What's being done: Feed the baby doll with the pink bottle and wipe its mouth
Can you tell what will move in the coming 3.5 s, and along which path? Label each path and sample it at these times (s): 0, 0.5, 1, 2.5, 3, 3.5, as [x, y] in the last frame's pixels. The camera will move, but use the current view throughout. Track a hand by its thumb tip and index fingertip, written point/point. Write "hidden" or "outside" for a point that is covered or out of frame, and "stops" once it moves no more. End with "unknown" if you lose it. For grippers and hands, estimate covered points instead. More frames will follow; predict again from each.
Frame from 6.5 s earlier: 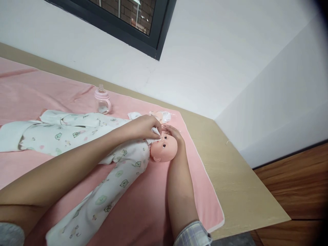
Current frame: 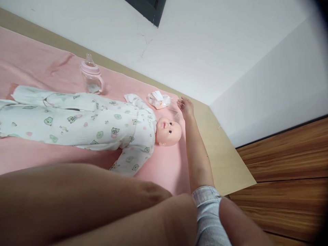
pink baby bottle: [91, 75] [91, 75] [91, 75] [92, 76] [90, 74] [127, 60]
clear bottle cap: [176, 115] [176, 115] [176, 115] [180, 118] [180, 117] [191, 99]
right hand: [183, 99]/[183, 99] [187, 107]/[185, 106] [190, 112]/[187, 112] [175, 120]/[183, 111] [175, 120]/[183, 112] [179, 99]/[186, 93]

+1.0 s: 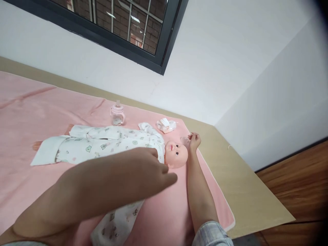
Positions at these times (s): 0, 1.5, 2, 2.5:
pink baby bottle: [117, 113] [118, 113] [117, 113] [144, 103]
clear bottle cap: [185, 141] [186, 139] [186, 139] [190, 125]
left hand: [148, 174]/[153, 187] [123, 115]/[115, 107] [125, 112]/[116, 104] [147, 110]/[141, 91]
right hand: [194, 134]/[192, 134] [181, 142]/[189, 133] [182, 141]/[188, 133] [182, 124]/[188, 119]

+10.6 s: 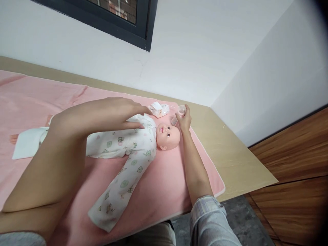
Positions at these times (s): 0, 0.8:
clear bottle cap: [182, 111] [167, 90]
right hand: [177, 113]/[185, 104] [138, 107]/[180, 71]

